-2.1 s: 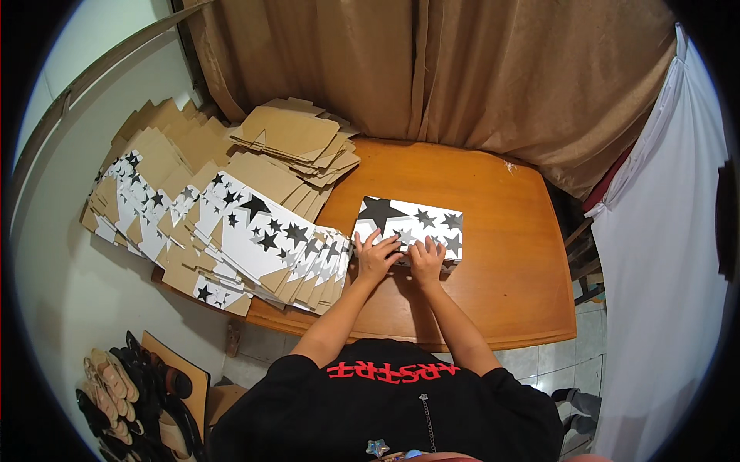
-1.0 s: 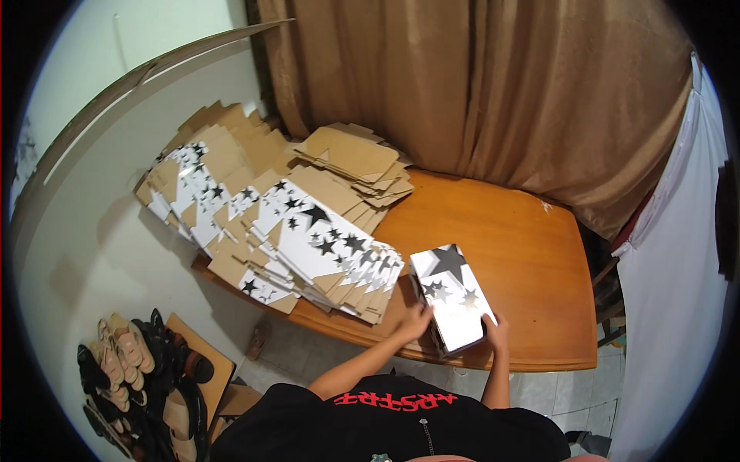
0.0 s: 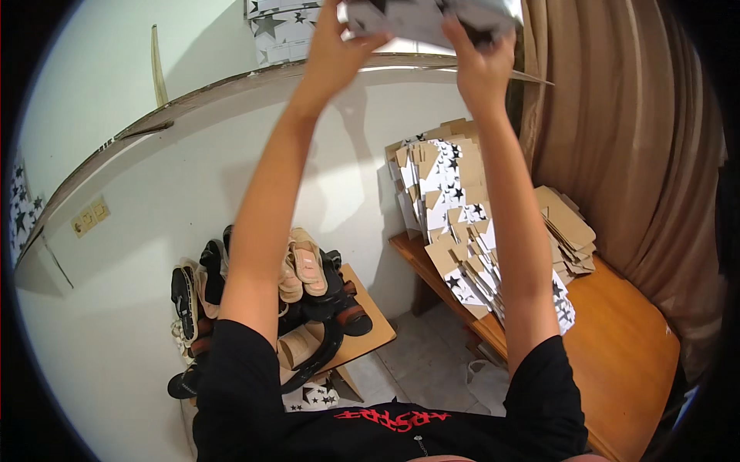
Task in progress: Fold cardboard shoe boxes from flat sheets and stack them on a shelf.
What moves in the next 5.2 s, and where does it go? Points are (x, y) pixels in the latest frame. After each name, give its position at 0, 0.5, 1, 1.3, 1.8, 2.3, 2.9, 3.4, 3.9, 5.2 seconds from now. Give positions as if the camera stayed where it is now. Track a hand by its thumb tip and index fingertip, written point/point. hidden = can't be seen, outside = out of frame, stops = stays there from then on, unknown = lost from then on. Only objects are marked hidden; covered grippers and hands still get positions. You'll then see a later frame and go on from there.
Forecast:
white star-patterned shoe box: (425, 18) outside outside outside outside hidden hidden hidden hidden hidden
white star-patterned shoe box: (491, 260) hidden hidden hidden hidden hidden (508, 274) (496, 270) (558, 230) (603, 355)
left hand: (396, 37)/outside outside outside outside outside (319, 12)/outside (506, 312)/(497, 308) (503, 307)/(492, 305) (553, 262)/(549, 261) (584, 312)/(586, 314)
right hand: (456, 23)/(475, 14) outside outside outside outside (381, 62)/(382, 32) (511, 362)/(520, 340) (547, 333)/(549, 321) (616, 285)/(620, 277) (637, 384)/(652, 388)

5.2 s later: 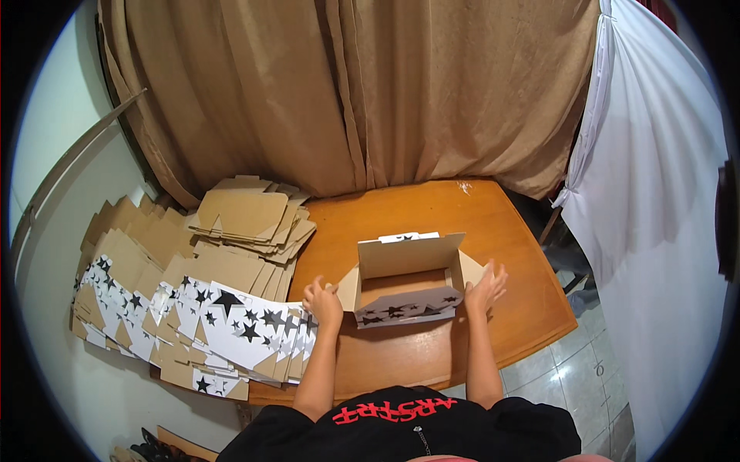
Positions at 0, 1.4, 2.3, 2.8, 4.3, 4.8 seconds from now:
white star-patterned shoe box: (408, 283) (396, 290) (393, 293) (394, 293) (397, 287) (399, 286)
left hand: (333, 291)/(338, 289) (364, 317)/(348, 285) (394, 333)/(381, 293) (392, 333)/(379, 293) (398, 312)/(386, 304) (387, 324)/(383, 298)
right hand: (478, 283)/(504, 271) (449, 290)/(450, 267) (422, 278)/(435, 254) (422, 285)/(436, 259) stops

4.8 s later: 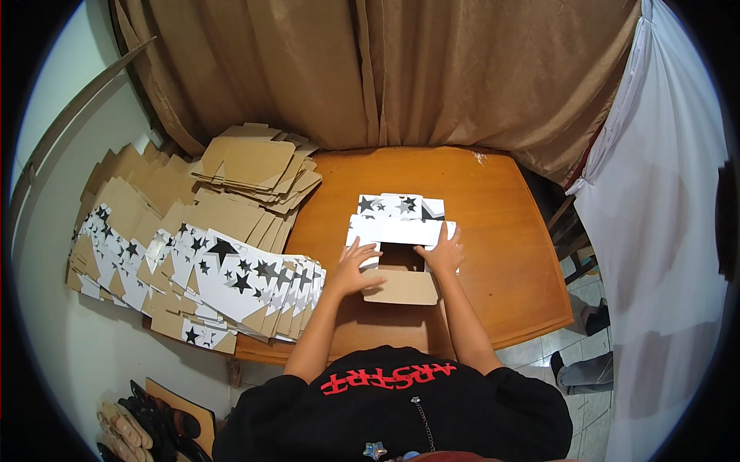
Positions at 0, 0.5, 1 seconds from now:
left hand: (383, 286)/(381, 259) (370, 257)/(365, 249) (373, 254)/(363, 241)
right hand: (421, 249)/(447, 225) (446, 225)/(447, 226) (426, 250)/(445, 228)

